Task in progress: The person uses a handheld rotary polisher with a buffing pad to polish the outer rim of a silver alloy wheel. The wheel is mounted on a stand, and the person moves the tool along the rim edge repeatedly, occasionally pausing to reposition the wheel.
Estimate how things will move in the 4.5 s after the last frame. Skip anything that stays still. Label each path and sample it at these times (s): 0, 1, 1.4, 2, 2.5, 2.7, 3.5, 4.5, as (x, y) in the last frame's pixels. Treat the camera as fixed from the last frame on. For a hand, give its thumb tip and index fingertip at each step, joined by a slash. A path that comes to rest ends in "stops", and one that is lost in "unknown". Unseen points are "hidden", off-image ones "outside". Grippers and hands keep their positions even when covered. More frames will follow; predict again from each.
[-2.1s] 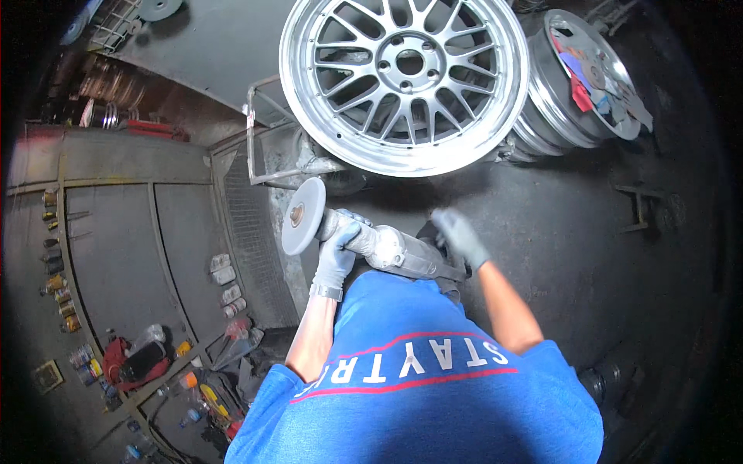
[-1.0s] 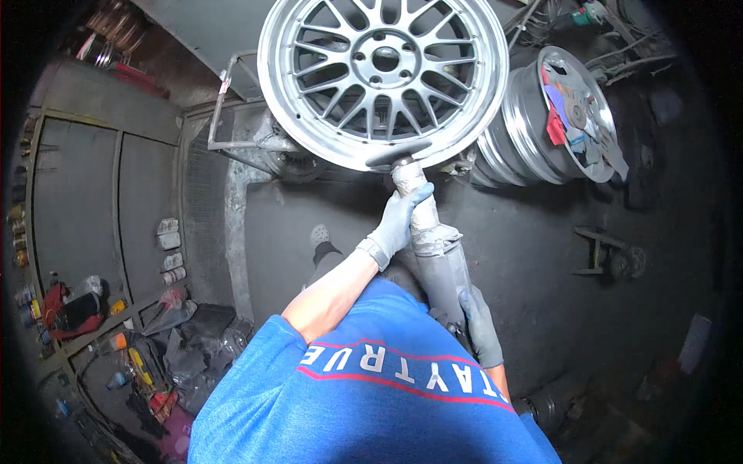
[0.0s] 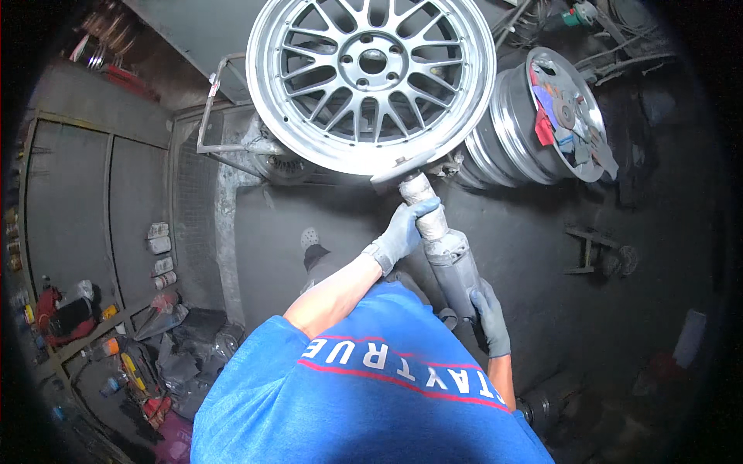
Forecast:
gray rotary polisher with buffing disc: (446, 247) (425, 252) (405, 263) (351, 238) (420, 249) (435, 250) (384, 227) (401, 233)
left hand: (432, 202)/(433, 198) (414, 211)/(416, 207) (408, 215)/(408, 211) (343, 189)/(341, 185) (410, 203)/(407, 199) (424, 206)/(420, 201) (367, 177)/(363, 170) (394, 179)/(388, 175)
right hand: (472, 293)/(471, 280) (448, 295)/(451, 281) (418, 311)/(419, 299) (377, 285)/(374, 274) (447, 292)/(444, 279) (459, 293)/(454, 280) (428, 271)/(416, 267) (440, 283)/(428, 278)

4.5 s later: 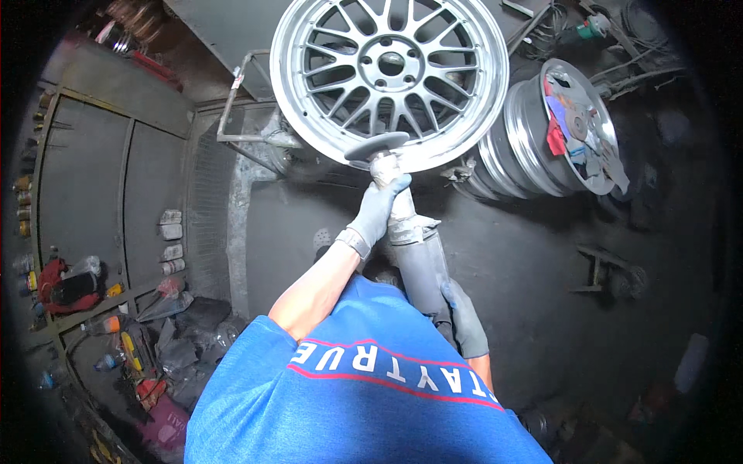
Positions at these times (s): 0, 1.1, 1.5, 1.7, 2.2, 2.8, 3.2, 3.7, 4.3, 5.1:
gray rotary polisher with buffing disc: (411, 231) (384, 230) (456, 238) (469, 237) (419, 226) (450, 244) (402, 231) (453, 253) (378, 251) (346, 224)
left hand: (407, 177)/(402, 174) (383, 175)/(380, 174) (447, 185)/(444, 180) (457, 186)/(453, 180) (398, 180)/(394, 178) (433, 197)/(432, 196) (379, 187)/(379, 187) (449, 205)/(446, 200) (375, 204)/(376, 196) (308, 195)/(309, 186)
right hand: (446, 283)/(435, 278) (411, 288)/(405, 280) (487, 292)/(482, 281) (500, 288)/(494, 279) (463, 270)/(456, 261) (482, 284)/(477, 271) (442, 269)/(436, 257) (473, 299)/(466, 286) (399, 304)/(398, 291) (458, 177)/(461, 177)

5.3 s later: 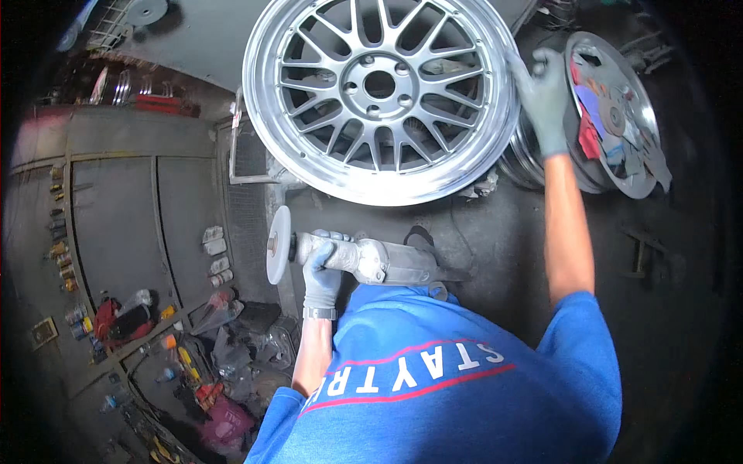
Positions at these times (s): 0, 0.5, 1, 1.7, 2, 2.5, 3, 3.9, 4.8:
gray rotary polisher with buffing disc: (370, 261) (369, 267) (361, 264) (445, 271) (472, 272) (434, 277) (395, 255) (442, 279) (432, 262)
left hand: (328, 248)/(325, 234) (327, 253)/(328, 241) (329, 243)/(331, 232) (438, 216)/(432, 210) (471, 214)/(461, 211) (435, 224)/(430, 216) (382, 201)/(378, 191) (454, 229)/(448, 225) (417, 205)/(412, 196)
right hand: (513, 59)/(532, 61) (500, 74)/(510, 77) (409, 262)/(408, 261) (468, 313)/(466, 298) (490, 316)/(487, 302) (454, 321)/(451, 311) (427, 296)/(422, 286) (459, 320)/(451, 309) (465, 302)/(462, 294)

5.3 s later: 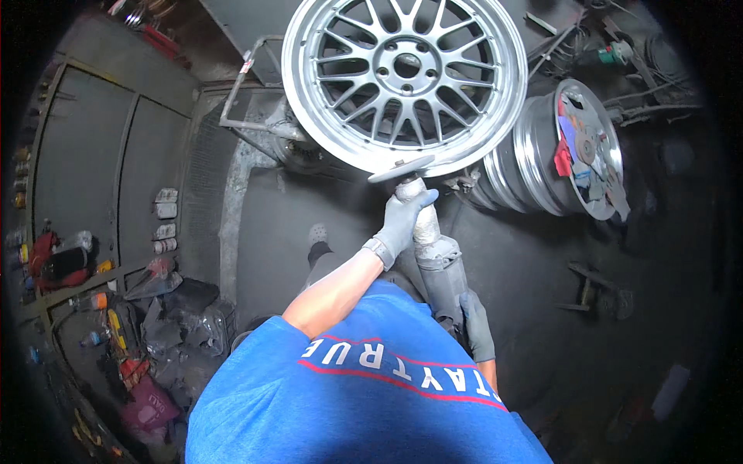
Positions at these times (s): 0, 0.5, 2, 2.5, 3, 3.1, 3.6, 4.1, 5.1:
gray rotary polisher with buffing disc: (438, 253) (383, 222) (382, 240) (421, 265) (351, 248) (345, 238) (388, 241) (434, 245) (447, 245)
left hand: (431, 193)/(423, 190) (366, 165)/(361, 162) (374, 183)/(368, 181) (439, 211)/(430, 208) (368, 192)/(362, 187) (357, 179)/(353, 173) (392, 177)/(387, 169) (435, 183)/(430, 180) (438, 186)/(432, 185)
right hand: (463, 295)/(456, 287) (419, 261)/(413, 255) (411, 277)/(405, 270) (437, 308)/(418, 301) (368, 293)/(350, 285) (364, 283)/(348, 277) (416, 294)/(404, 290) (462, 301)/(449, 299) (475, 293)/(471, 285)

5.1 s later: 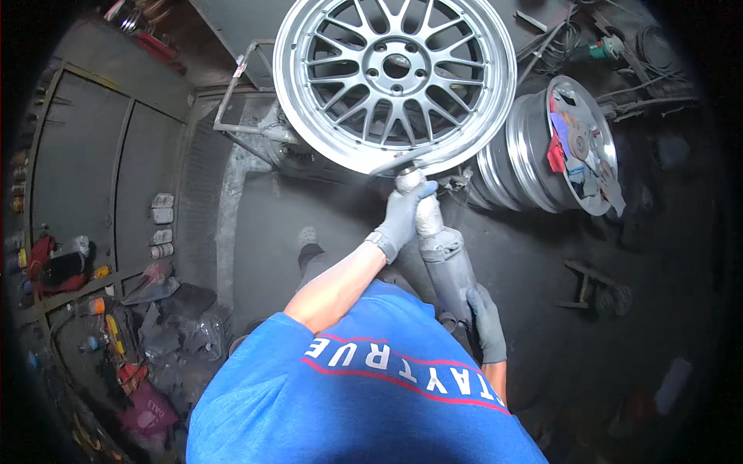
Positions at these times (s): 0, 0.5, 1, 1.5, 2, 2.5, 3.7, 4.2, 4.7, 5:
gray rotary polisher with buffing disc: (441, 245) (399, 227) (433, 245) (366, 232) (420, 247) (452, 240) (454, 250) (357, 231) (296, 257) (281, 262)
left hand: (432, 185)/(426, 184) (386, 168)/(383, 168) (441, 184)/(435, 182) (381, 173)/(377, 168) (425, 186)/(420, 183) (440, 179)/(434, 178) (447, 196)/(441, 190) (338, 184)/(335, 180) (259, 228)/(257, 222) (239, 229)/(241, 226)
right hand: (471, 292)/(466, 284) (438, 276)/(433, 268) (452, 306)/(442, 301) (381, 295)/(370, 290) (446, 301)/(436, 295) (486, 285)/(476, 280) (482, 288)/(474, 278) (403, 259)/(395, 255) (497, 88)/(512, 101) (488, 105)/(498, 120)

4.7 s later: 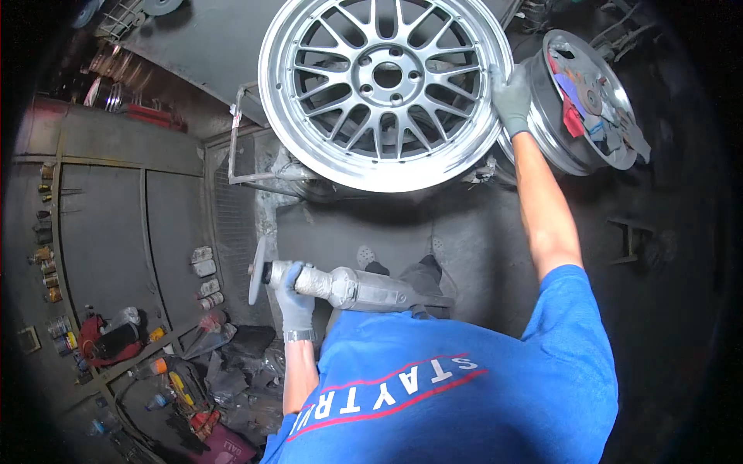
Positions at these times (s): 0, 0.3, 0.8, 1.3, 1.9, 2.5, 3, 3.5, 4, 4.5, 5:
gray rotary polisher with buffing disc: (344, 288) (331, 295) (362, 274) (453, 263) (457, 267) (399, 252) (476, 256) (444, 256) (429, 238) (480, 242) (419, 236)
left hand: (301, 269)/(298, 264) (282, 274)/(283, 271) (335, 251)/(331, 241) (442, 210)/(435, 206) (457, 215)/(450, 209) (384, 198)/(379, 194) (462, 200)/(453, 196) (423, 204)/(413, 200) (400, 181)/(393, 178) (464, 180)/(458, 177) (396, 177)/(391, 171)
right hand: (491, 64)/(510, 72) (488, 85)/(503, 96) (413, 265)/(411, 258) (478, 301)/(473, 286) (478, 310)/(474, 298) (433, 292)/(428, 283) (502, 294)/(496, 284) (479, 291)/(473, 281) (476, 271)/(466, 271) (517, 288)/(502, 289) (465, 278)/(451, 280)

